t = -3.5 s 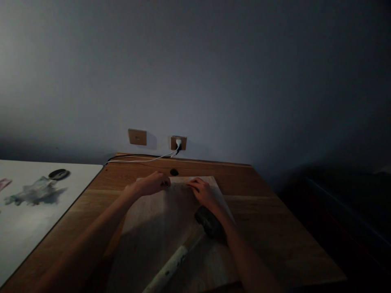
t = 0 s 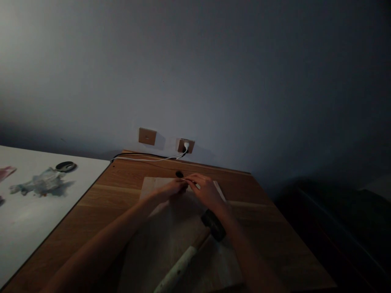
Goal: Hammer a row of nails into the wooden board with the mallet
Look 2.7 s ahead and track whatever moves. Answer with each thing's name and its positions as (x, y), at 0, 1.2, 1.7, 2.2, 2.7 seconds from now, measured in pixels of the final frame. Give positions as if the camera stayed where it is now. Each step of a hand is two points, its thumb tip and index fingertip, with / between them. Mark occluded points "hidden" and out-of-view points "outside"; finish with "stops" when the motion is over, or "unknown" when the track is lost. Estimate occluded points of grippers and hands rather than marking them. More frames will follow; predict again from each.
pale wooden board: (180, 229) (180, 229) (180, 226) (214, 226) (242, 227)
black-headed mallet with white handle: (195, 247) (195, 247) (195, 247) (231, 240) (267, 243)
bunch of small metal nails: hidden (185, 211) (185, 211) (209, 205) (252, 210)
right hand: (188, 181)/(182, 180) (234, 252)/(234, 237) (237, 256)/(234, 242) (263, 249)/(260, 241) (290, 246)/(285, 238)

